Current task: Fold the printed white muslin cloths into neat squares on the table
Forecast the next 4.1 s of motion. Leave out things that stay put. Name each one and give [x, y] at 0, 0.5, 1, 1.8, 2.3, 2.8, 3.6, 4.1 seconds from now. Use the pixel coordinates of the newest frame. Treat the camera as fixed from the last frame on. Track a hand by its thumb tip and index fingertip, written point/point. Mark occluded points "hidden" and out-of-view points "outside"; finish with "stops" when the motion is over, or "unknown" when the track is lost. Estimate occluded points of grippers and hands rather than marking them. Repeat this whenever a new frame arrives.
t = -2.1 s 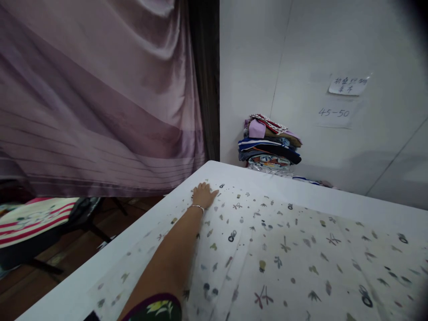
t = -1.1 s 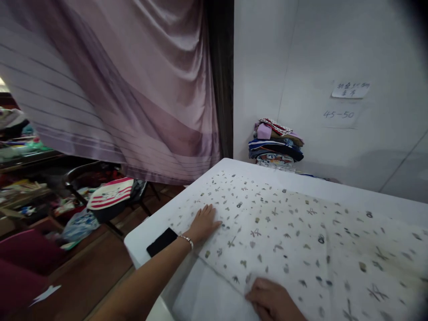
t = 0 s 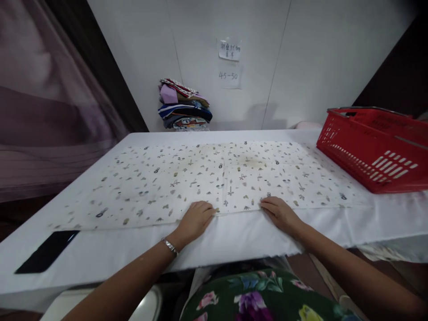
left hand: [213, 216]/[216, 214] [223, 211]/[226, 211] [223, 214]/[230, 213] [234, 208]/[242, 209] [235, 208]/[244, 207] [234, 213]/[246, 213] [239, 222]/[243, 219] [217, 223]/[219, 219]
right hand: [265, 210]/[258, 206] [255, 209]/[248, 208] [263, 208]/[257, 210] [308, 197]/[302, 196] [341, 197]/[335, 197] [356, 203]/[345, 200] [258, 210]/[251, 199] [244, 221]/[235, 213]

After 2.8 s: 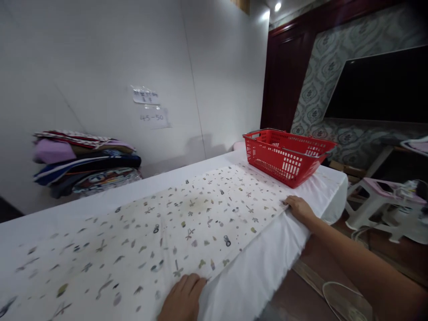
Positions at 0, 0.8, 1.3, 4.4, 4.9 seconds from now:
printed white muslin cloth: [160, 239] [160, 239] [160, 239] [168, 240] [160, 251]
left hand: [188, 299]/[206, 283] [196, 315]/[200, 304] outside unknown
right hand: [291, 205]/[285, 206] [217, 273]/[204, 262] [204, 306]/[186, 303] unknown

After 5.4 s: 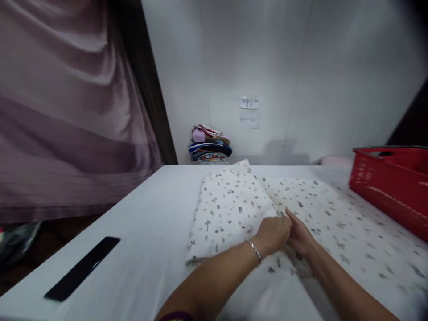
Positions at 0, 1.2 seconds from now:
printed white muslin cloth: [261, 214] [303, 217]
left hand: [285, 229]/[285, 228] [259, 250]/[269, 249]
right hand: [280, 212]/[276, 221] outside

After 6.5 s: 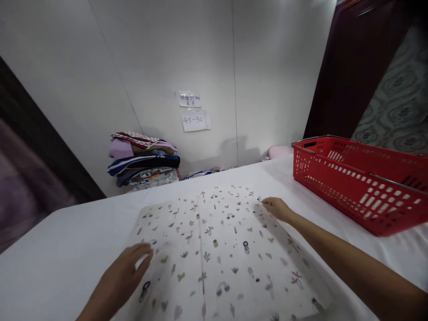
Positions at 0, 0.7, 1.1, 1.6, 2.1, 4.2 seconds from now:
printed white muslin cloth: [217, 245] [220, 243] [220, 242] [220, 242] [220, 244] [207, 262]
left hand: [153, 247]/[155, 243] [173, 202]/[176, 198] [176, 200]/[179, 198] [178, 194]/[178, 196] [178, 196]/[178, 197] unknown
right hand: [265, 203]/[260, 205] [247, 188]/[246, 186] [245, 188]/[242, 184] [247, 181]/[247, 182] [248, 185]/[247, 184] [316, 272]/[306, 242]

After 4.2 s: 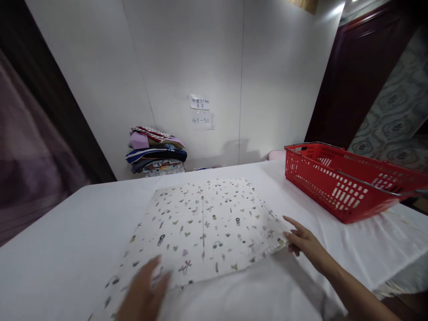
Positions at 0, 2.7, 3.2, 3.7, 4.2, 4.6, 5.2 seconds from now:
printed white muslin cloth: [207, 227] [244, 188] [177, 238] [180, 227] [168, 240] [170, 242] [180, 229]

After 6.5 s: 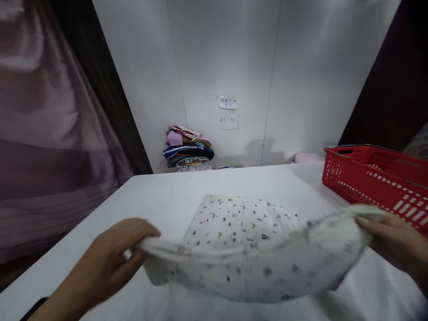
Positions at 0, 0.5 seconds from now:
printed white muslin cloth: [247, 250] [243, 127]
left hand: [157, 232]/[164, 229] [173, 75]/[162, 80]
right hand: [337, 209]/[327, 211] [324, 69]/[310, 82]

